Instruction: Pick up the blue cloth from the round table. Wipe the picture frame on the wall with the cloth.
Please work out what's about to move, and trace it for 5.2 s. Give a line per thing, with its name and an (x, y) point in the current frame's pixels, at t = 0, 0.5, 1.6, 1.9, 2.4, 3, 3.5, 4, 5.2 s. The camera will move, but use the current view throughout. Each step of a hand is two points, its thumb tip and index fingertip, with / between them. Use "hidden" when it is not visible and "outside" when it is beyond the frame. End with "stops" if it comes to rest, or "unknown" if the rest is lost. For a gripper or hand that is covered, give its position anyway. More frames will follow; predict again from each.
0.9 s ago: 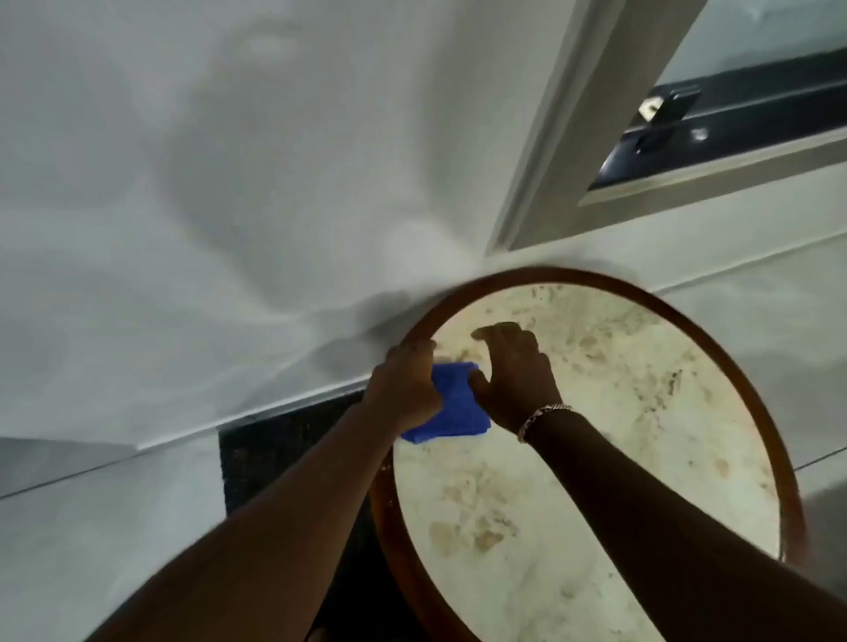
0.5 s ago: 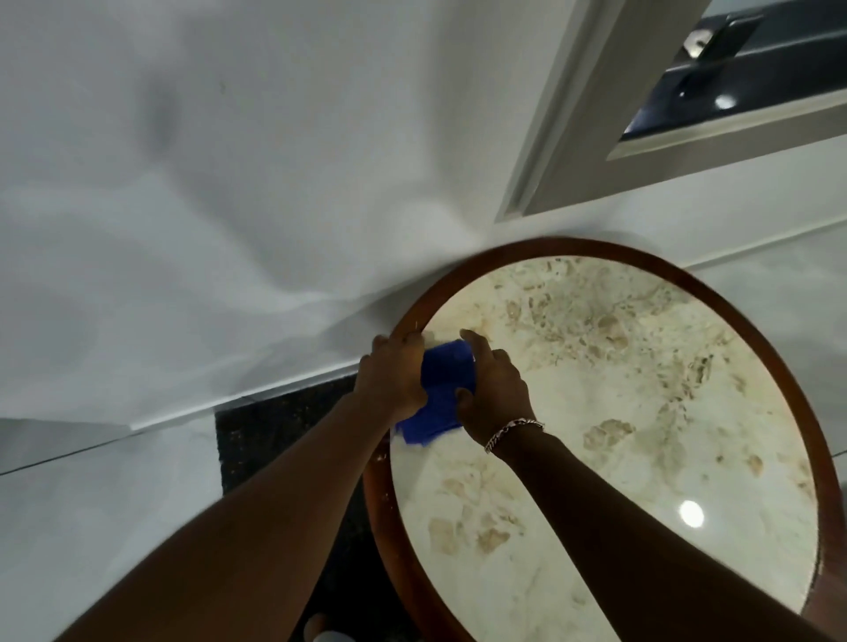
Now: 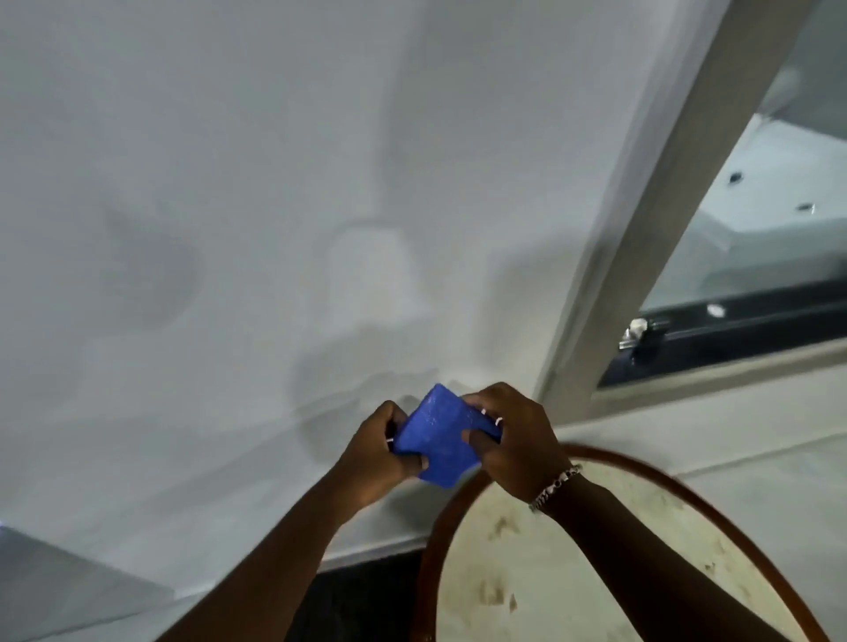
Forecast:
blue cloth: (443, 434) outside hidden hidden hidden hidden hidden hidden hidden
left hand: (424, 465)/(408, 433) outside unknown

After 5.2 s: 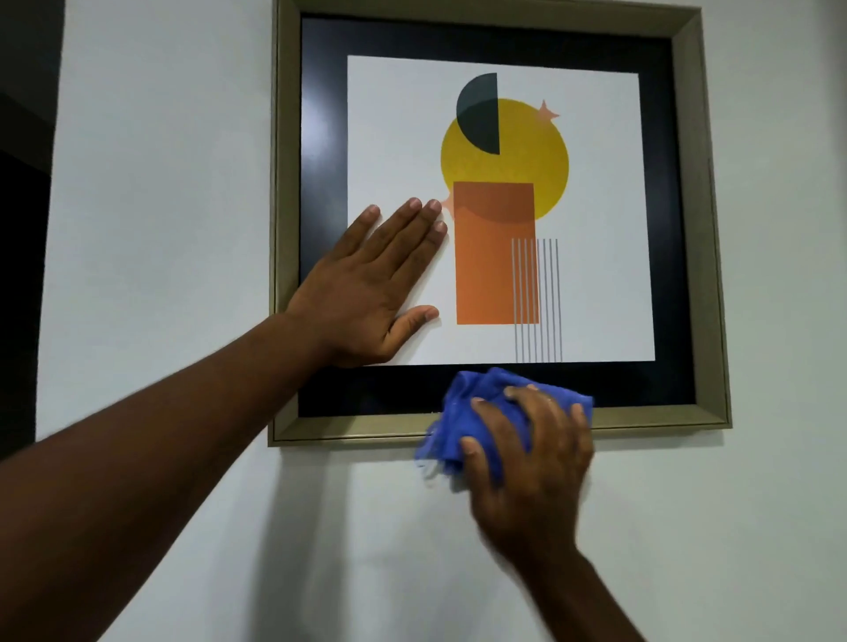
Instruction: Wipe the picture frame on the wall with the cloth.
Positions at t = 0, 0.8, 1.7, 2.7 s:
blue cloth: (506, 421) (408, 422) (625, 416) outside
left hand: (431, 306)/(433, 221) (435, 306)/(431, 221) (602, 427)/(559, 387) outside
right hand: (483, 432)/(499, 398) (361, 430)/(391, 409) (638, 471)/(615, 403) outside

